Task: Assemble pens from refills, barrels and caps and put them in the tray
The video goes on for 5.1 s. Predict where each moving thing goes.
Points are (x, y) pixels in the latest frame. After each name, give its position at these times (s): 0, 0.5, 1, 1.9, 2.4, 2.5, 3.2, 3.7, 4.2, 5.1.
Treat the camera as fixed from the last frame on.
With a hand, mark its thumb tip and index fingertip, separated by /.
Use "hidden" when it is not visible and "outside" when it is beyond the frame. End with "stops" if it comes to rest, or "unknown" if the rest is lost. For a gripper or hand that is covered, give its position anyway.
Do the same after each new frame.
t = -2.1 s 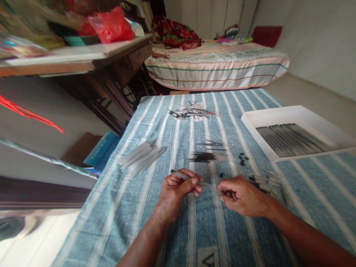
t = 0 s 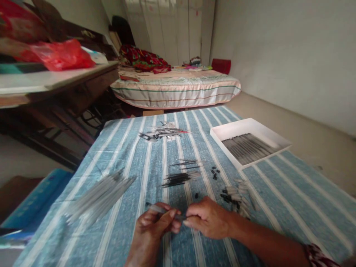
translucent grey pen barrel: (167, 213) (181, 187) (236, 153) hidden hidden hidden hidden hidden hidden hidden
translucent grey pen barrel: hidden hidden hidden hidden hidden hidden (144, 200) (165, 199) (162, 202) (153, 209)
right hand: (185, 224)/(192, 233) (197, 199)/(199, 205) (238, 154)/(238, 158) (238, 156)/(242, 163) (240, 157)/(244, 158) (238, 158)/(239, 160) (217, 182)/(219, 187) (212, 184)/(211, 189) (198, 189)/(199, 191) (202, 192)/(200, 192)

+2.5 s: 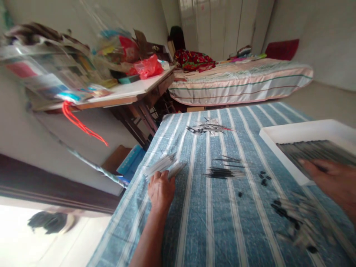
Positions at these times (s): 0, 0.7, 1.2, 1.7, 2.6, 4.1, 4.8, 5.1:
translucent grey pen barrel: hidden (192, 176) (211, 180) (208, 182) (198, 186) (220, 199) (220, 199) (222, 201)
black ink refill: hidden hidden hidden (222, 177) (219, 182) (229, 197) hidden hidden
left hand: (171, 177)/(168, 173) (193, 180)/(192, 177) (210, 187)/(209, 177) (210, 190)/(208, 188) (199, 189)/(203, 185) (217, 202)/(221, 205) (220, 203)/(223, 205) (221, 207)/(225, 208)
right hand: (299, 163)/(300, 167) (264, 183)/(265, 189) (257, 183)/(255, 187) (239, 183)/(239, 185) (243, 187)/(240, 186) (235, 197)/(231, 198) (239, 197)/(240, 200) (239, 196)/(235, 196)

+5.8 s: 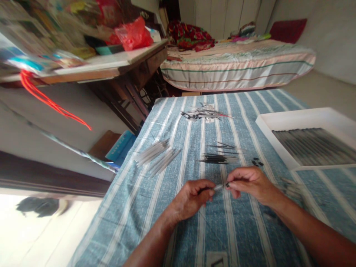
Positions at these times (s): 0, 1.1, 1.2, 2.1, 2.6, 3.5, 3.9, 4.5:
right hand: (229, 185)/(229, 188) (226, 188)/(224, 188) (226, 189)/(223, 188) (224, 190)/(222, 187) (223, 187)/(230, 198) (221, 187)/(224, 191) (221, 185)/(232, 194) (230, 182)/(240, 189)

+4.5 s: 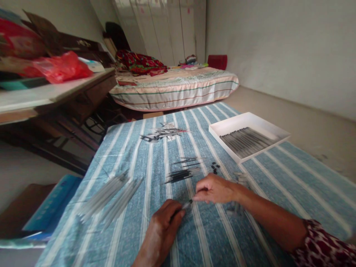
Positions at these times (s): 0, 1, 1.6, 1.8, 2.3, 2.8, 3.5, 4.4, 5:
translucent grey pen barrel: (185, 207) (180, 209) (175, 209) (171, 211) (166, 203) (170, 204) (173, 206) (174, 203) (239, 150)
small black end plug: (191, 201) (187, 200) (177, 195) (155, 202) (140, 207) (144, 208) (148, 207) (155, 201) hidden
translucent pen cap: hidden (218, 178) (197, 196) (197, 197) (195, 199) (195, 200) (195, 204) (188, 205) hidden
left hand: (184, 211)/(186, 216) (182, 212)/(183, 218) (180, 210)/(178, 210) (173, 209)/(166, 205) (160, 204)/(154, 204) (163, 204)/(159, 203) (170, 202)/(167, 204) (176, 199)/(175, 199) (120, 199)/(117, 198)
right hand: (195, 199)/(206, 202) (217, 183)/(217, 180) (199, 199)/(200, 194) (198, 201)/(200, 197) (195, 203)/(198, 201) (193, 207)/(195, 203) (195, 211)/(200, 211) (190, 205)/(191, 211) (238, 149)/(239, 154)

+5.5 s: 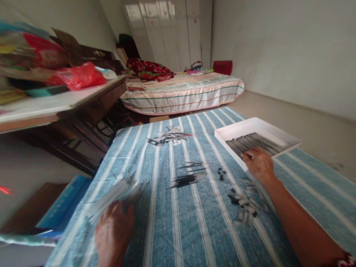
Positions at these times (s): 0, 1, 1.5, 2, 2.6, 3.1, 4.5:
translucent grey pen barrel: hidden hidden (141, 194) (147, 195) (159, 199) (162, 201) (173, 211)
black ink refill: hidden hidden hidden hidden hidden (193, 190) (191, 199)
left hand: (130, 204)/(127, 204) (132, 207)/(133, 206) (136, 210)/(140, 206) (148, 211)/(150, 207) (153, 212)/(159, 204) (155, 216)/(160, 213) (175, 214)/(181, 212)
right hand: (243, 154)/(244, 157) (230, 167)/(229, 170) (224, 183)/(224, 185) (224, 183)/(223, 186) (210, 186)/(209, 187) (214, 192)/(212, 192) (212, 190)/(212, 194)

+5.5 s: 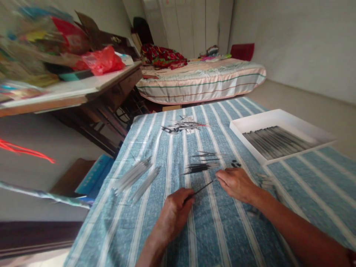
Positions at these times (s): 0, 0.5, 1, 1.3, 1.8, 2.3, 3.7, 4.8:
translucent grey pen barrel: (189, 198) (188, 188) (185, 186) (189, 190) (204, 200) (208, 204) (207, 207) (205, 196)
black ink refill: (202, 188) (192, 181) hidden hidden hidden hidden hidden hidden
small black end plug: hidden hidden hidden (235, 170) (215, 193) (214, 201) (212, 205) hidden
left hand: (191, 199)/(197, 199) (190, 192)/(189, 188) (188, 189)/(185, 185) (192, 191)/(191, 186) (208, 206)/(210, 201) (212, 210)/(215, 211) (212, 213)/(215, 220) (209, 203)/(210, 199)
right hand: (221, 177)/(220, 181) (219, 181)/(213, 177) (239, 172)/(238, 173) (239, 172)/(238, 175) (218, 195)/(218, 197) (217, 202)/(217, 207) (215, 207)/(217, 215) (209, 200)/(218, 201)

